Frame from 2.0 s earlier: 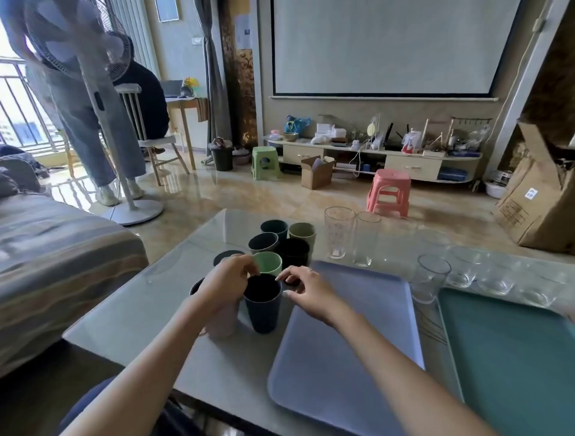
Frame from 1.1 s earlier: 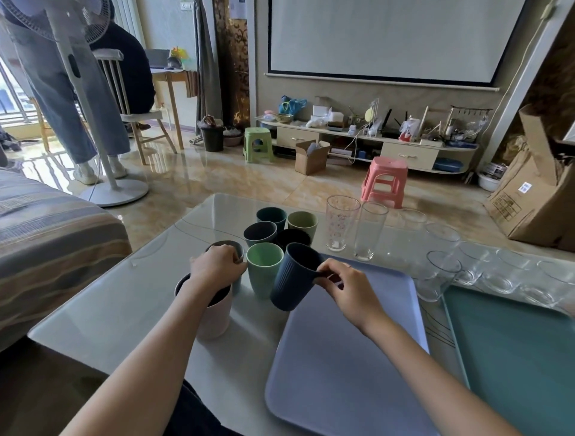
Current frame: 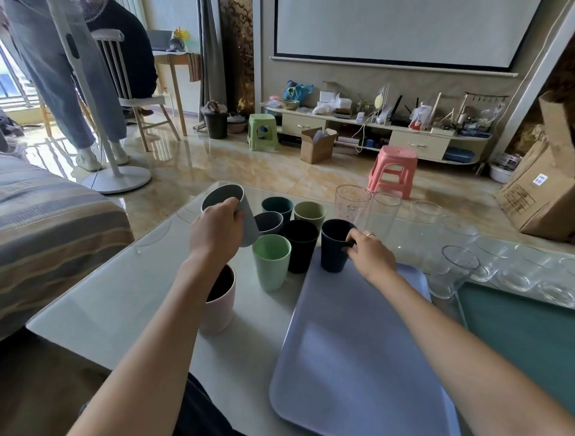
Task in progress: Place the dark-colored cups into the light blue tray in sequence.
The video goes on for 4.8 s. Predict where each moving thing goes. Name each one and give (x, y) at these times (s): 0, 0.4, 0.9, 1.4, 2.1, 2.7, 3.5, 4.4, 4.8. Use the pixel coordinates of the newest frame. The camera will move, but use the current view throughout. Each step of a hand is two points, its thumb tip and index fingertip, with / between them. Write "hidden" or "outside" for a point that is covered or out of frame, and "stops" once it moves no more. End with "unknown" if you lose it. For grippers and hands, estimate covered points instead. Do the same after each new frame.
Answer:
navy ribbed cup: (336, 245) (347, 236) stops
light blue-grey cup: (232, 215) (267, 207) (330, 243) (341, 275) (335, 271) stops
dark grey ribbed cup: (269, 224) (269, 224) (269, 224) (269, 224) (269, 224) (275, 222) (268, 215) (346, 268) (335, 318)
black cup: (300, 245) (300, 245) (300, 245) (300, 245) (300, 245) (300, 246) (306, 227) (402, 292) (384, 338)
left hand: (234, 206)/(230, 215) (268, 202)/(261, 211) (322, 224)/(316, 225) (286, 246)/(288, 252) (284, 250)/(286, 256) (274, 226)/(272, 231) (259, 201)/(264, 198) (341, 246)/(346, 241) (332, 315)/(332, 313)
right hand: (348, 246)/(351, 243) (314, 238)/(319, 208) (319, 263)/(335, 235) (328, 294)/(347, 265) (323, 294)/(342, 263) (298, 243)/(299, 232) (316, 224)/(307, 218) (415, 303)/(410, 287) (394, 347)/(383, 333)

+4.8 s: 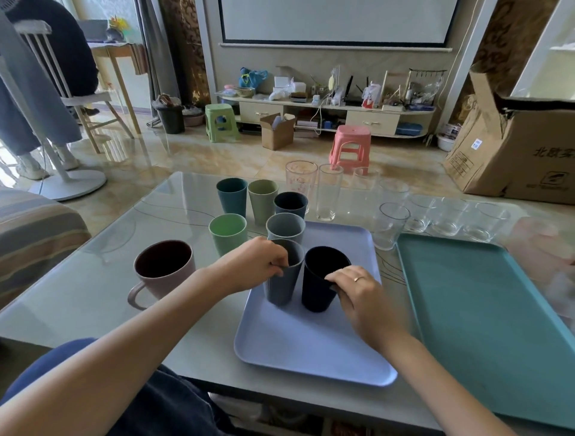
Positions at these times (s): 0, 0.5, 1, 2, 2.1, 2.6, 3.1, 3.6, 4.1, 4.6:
black cup: (323, 279) (326, 270) (320, 274) (267, 318) stops
olive green ribbed cup: (262, 200) (262, 200) (262, 200) (262, 200) (262, 200) (262, 200) (256, 199) (247, 199) (242, 192) (241, 196)
mint green cup: (228, 234) (228, 234) (228, 234) (228, 234) (228, 234) (228, 234) (224, 217) (231, 216) (232, 211) (214, 223)
teal ribbed cup: (233, 196) (233, 196) (233, 196) (233, 196) (233, 196) (233, 196) (231, 192) (216, 208) (201, 224) (193, 211)
left hand: (281, 270)/(282, 269) (271, 272)/(274, 269) (275, 272)/(278, 265) (266, 237)/(258, 244) (259, 220)/(248, 232) (222, 206)/(232, 187) (232, 225)/(238, 187) (230, 211)/(230, 217) (222, 212)/(227, 213) (203, 226)/(209, 224)
right hand: (337, 289)/(327, 279) (311, 288)/(349, 239) (301, 285)/(340, 242) (266, 346)/(285, 285) (297, 309)/(307, 273) (272, 188)/(277, 176) (261, 198)/(248, 183) (257, 193)/(247, 198) (255, 191)/(245, 193) (252, 193)/(242, 194)

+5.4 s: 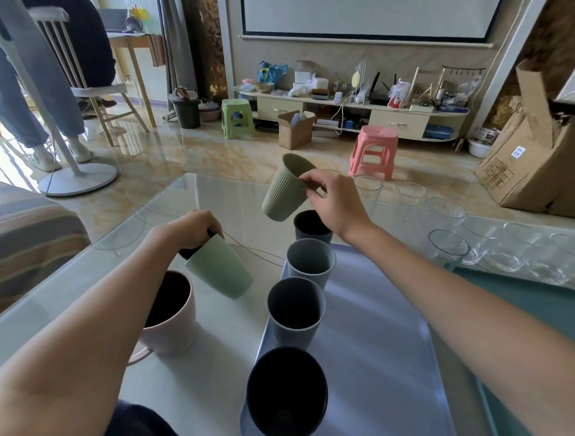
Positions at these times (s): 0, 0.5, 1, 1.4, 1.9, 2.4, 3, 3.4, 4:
olive green ribbed cup: (287, 187) (378, 230) (372, 247) stops
mint green cup: (220, 268) (225, 274) (235, 282) (234, 282) (228, 266) (279, 185) (409, 264) (390, 265) (365, 266)
teal ribbed cup: (193, 248) (195, 259) (203, 262) (192, 261) (178, 257) (220, 169) (436, 295) (407, 328) (420, 362)
left hand: (209, 239)/(219, 245) (211, 246)/(226, 253) (228, 254)/(230, 257) (221, 245)/(220, 246) (228, 227)/(212, 239) (241, 157)/(212, 131) (429, 275)/(423, 220) (409, 320)/(408, 264) (425, 364)/(402, 299)
right hand: (307, 188)/(298, 177) (387, 231)/(376, 220) (365, 236)/(344, 212) (224, 277)/(210, 242) (232, 272)/(240, 253) (288, 206)/(294, 188) (424, 275)/(421, 268) (390, 284)/(385, 274) (367, 369)/(389, 318)

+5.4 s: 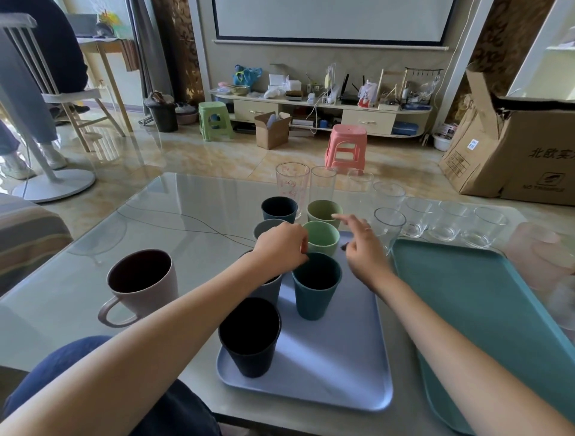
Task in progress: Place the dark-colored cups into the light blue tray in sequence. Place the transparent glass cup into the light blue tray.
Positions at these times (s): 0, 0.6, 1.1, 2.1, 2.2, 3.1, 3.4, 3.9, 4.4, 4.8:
pink mug with handle: (145, 286) (145, 286) (145, 289) (323, 336) (320, 342) (315, 335) stops
left hand: (307, 254)/(305, 250) (280, 220)/(277, 224) (118, 274)/(131, 269) (299, 301)/(314, 283) (303, 307)/(316, 290) (296, 306)/(304, 303) (289, 269)/(293, 269) (272, 177)/(279, 174) (294, 186)/(295, 184) (289, 172)/(294, 176)
right hand: (353, 241)/(332, 216) (351, 216)/(333, 192) (180, 270)/(162, 260) (356, 333)/(374, 377) (351, 340)/(370, 390) (353, 343)/(344, 382) (380, 303)/(375, 329) (354, 180)/(354, 170) (356, 185)/(355, 188) (370, 173)/(367, 170)

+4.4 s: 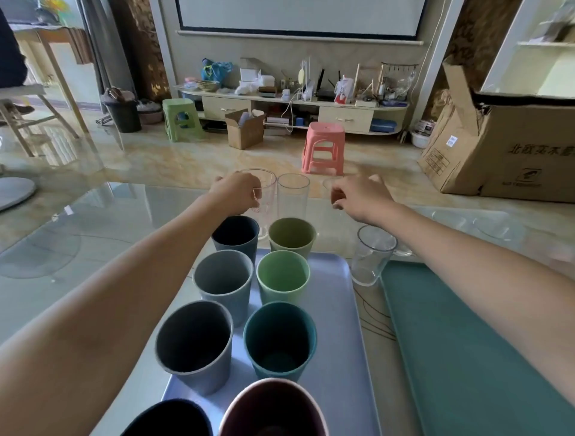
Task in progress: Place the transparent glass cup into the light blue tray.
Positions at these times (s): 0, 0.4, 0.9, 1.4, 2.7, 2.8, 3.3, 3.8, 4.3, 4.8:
glass with pink print: (258, 201) (256, 195) (264, 157) (297, 207) (300, 230) (314, 229) (388, 293) (341, 301) (341, 297) (355, 284)
clear glass tumbler: (336, 205) (343, 198) (341, 241) (337, 251) hidden hidden (337, 224) stops
left hand: (255, 200)/(257, 198) (247, 183)/(253, 188) (249, 144)/(252, 142) (292, 202)/(287, 196) (305, 216)/(302, 216) (317, 223)/(312, 220) (266, 243)/(296, 219) (291, 287)/(293, 290) (291, 289)/(299, 288) (290, 268)/(288, 273)
right hand: (333, 197)/(333, 201) (351, 184)/(346, 180) (345, 231)/(344, 234) (334, 235)/(333, 236) (326, 272)/(326, 192) (312, 283)/(330, 193) (349, 313)/(379, 253) (316, 318)/(342, 276) (315, 313)/(344, 271) (384, 292)/(377, 257)

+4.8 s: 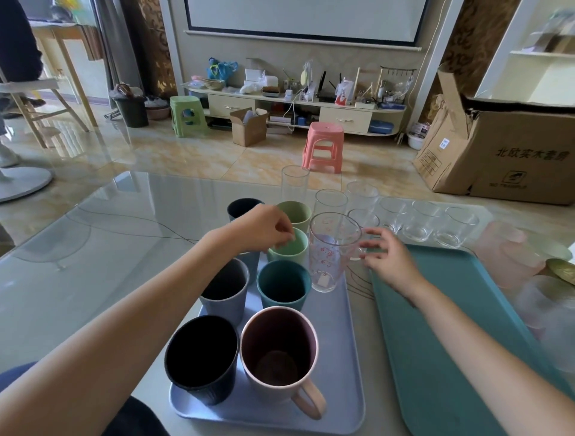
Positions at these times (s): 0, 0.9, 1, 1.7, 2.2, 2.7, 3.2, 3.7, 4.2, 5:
tall clear glass: (295, 183) (295, 185) (292, 183) (320, 158) (337, 252) (316, 237) (313, 234) (340, 244) (377, 333) (332, 352)
clear glass tumbler: (361, 198) (358, 196) (359, 194) (458, 203) (407, 284) (356, 300) (349, 312) (349, 394) stops
left hand: (293, 235)/(291, 239) (312, 192)/(300, 170) (311, 186)/(297, 165) (360, 150)/(328, 102) (382, 255)/(358, 199) (354, 232)/(334, 184) (352, 223)/(328, 177) (387, 239)/(365, 173) (296, 310)/(274, 292) (269, 311)/(282, 295)
right hand: (366, 259)/(362, 232) (341, 202)/(354, 179) (342, 204)/(354, 177) (415, 209)/(440, 152) (373, 280)/(400, 227) (328, 296)/(356, 247) (315, 310)/(343, 247) (304, 273)/(327, 228) (356, 381)/(362, 309) (303, 395)/(321, 337)

